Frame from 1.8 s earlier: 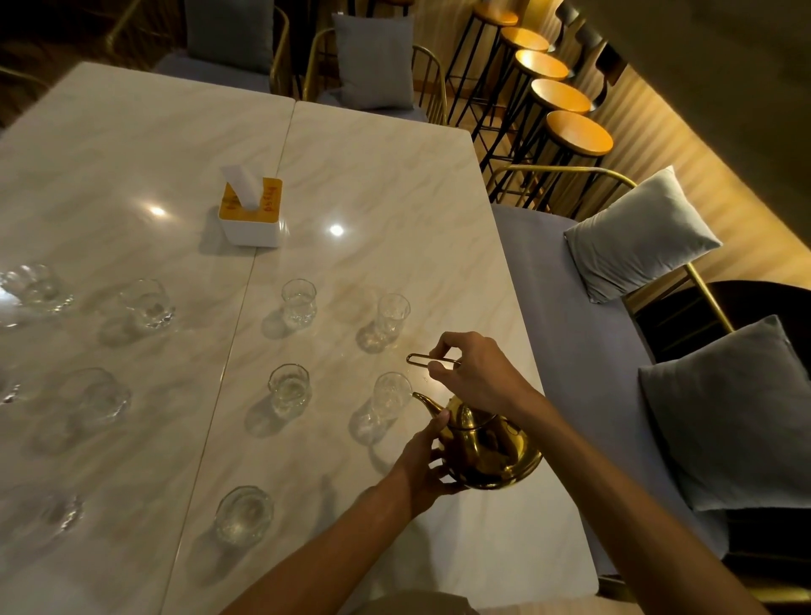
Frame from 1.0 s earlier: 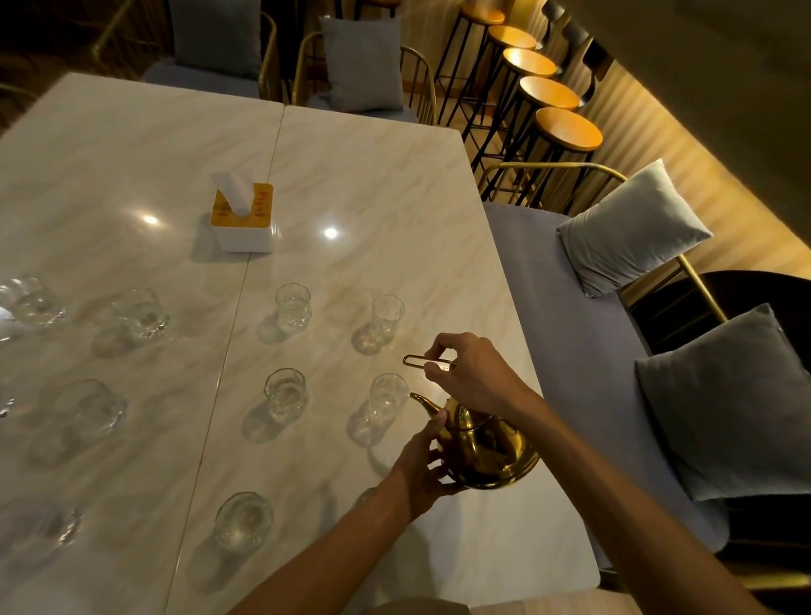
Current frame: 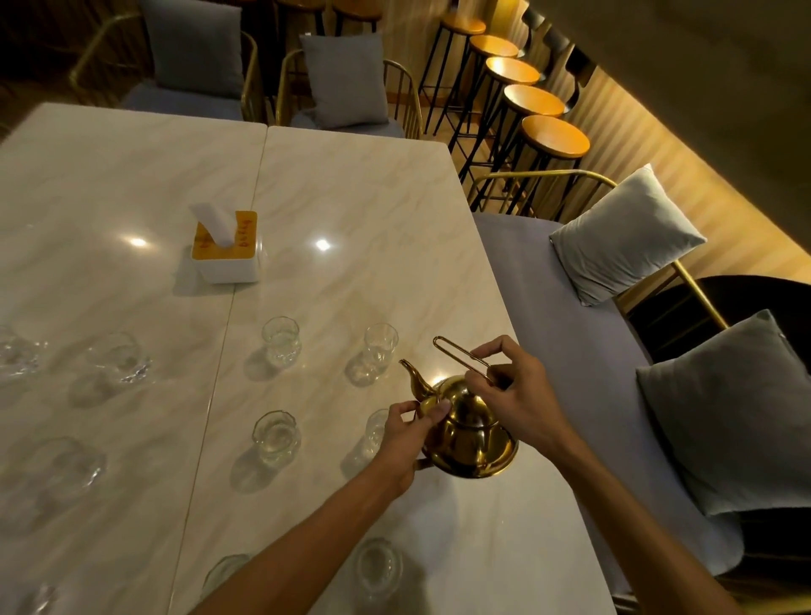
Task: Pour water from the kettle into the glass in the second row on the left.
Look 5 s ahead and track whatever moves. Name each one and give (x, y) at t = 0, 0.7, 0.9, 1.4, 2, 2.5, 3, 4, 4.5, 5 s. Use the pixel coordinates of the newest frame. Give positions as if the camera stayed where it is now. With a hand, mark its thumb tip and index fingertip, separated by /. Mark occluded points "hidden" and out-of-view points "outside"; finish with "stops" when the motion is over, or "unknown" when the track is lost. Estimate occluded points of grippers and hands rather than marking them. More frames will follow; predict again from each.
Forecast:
gold metal kettle: (465, 425) (445, 359) stops
left hand: (449, 404)/(423, 403) (433, 348)/(410, 348) (433, 349)/(412, 354) (429, 347)/(417, 361) (424, 347)/(426, 363) (420, 343)/(433, 361) (420, 339)/(434, 354) stops
right hand: (466, 372)/(472, 354) (453, 316)/(456, 298) (449, 313)/(450, 295) (432, 304)/(433, 288) (414, 299)/(416, 286) (404, 294)/(407, 282) (401, 290)/(403, 277) stops

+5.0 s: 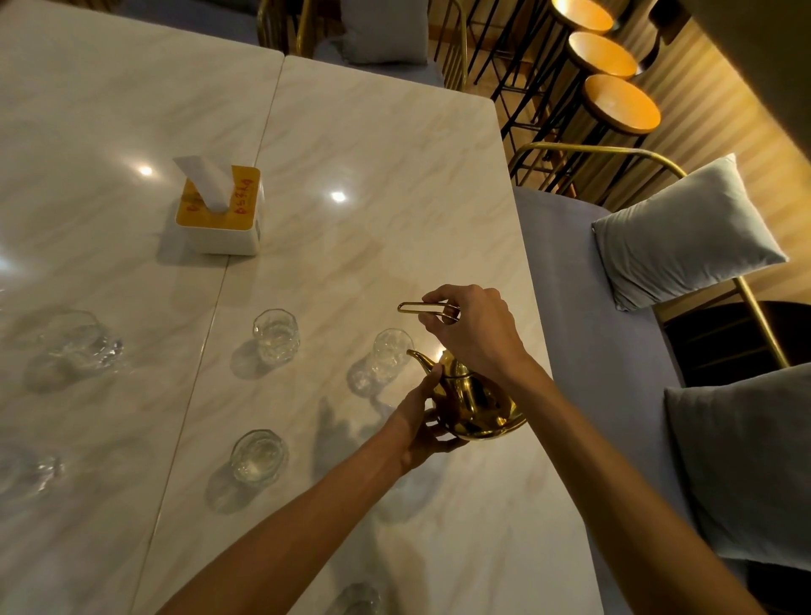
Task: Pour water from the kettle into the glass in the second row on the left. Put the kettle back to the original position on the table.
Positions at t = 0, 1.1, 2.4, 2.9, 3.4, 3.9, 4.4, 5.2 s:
gold metal kettle: (474, 396) (471, 405) outside outside outside outside outside outside
left hand: (444, 368)/(458, 386) (459, 374)/(446, 388) outside/(302, 516) outside outside outside outside outside
right hand: (422, 311)/(425, 292) (455, 331)/(458, 311) outside outside outside outside outside outside

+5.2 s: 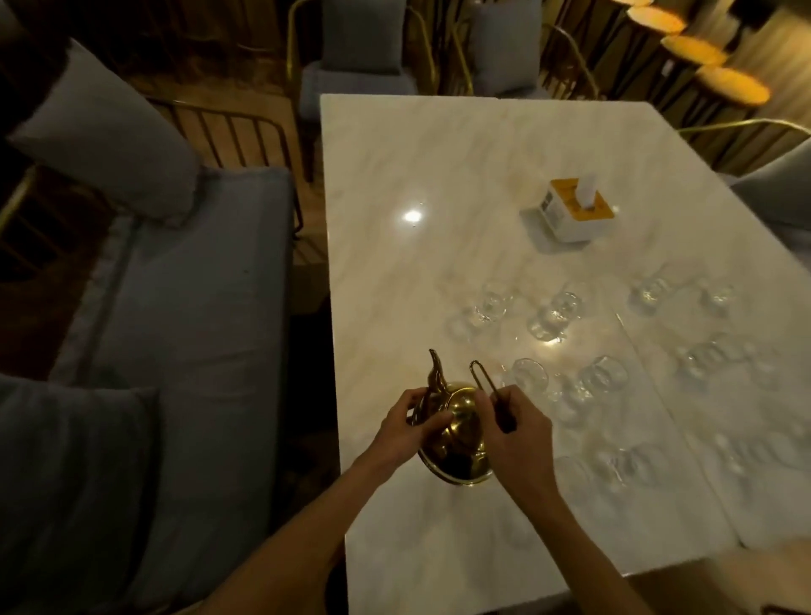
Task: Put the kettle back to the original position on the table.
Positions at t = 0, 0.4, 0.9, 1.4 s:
gold metal kettle: (456, 432) (449, 437) (430, 426) (435, 426)
left hand: (455, 412)/(437, 390) (450, 417)/(443, 397) (433, 411)/(427, 389) (431, 410)/(425, 390)
right hand: (480, 395)/(485, 410) (469, 406)/(467, 414) (442, 394)/(436, 393) (455, 390)/(450, 401)

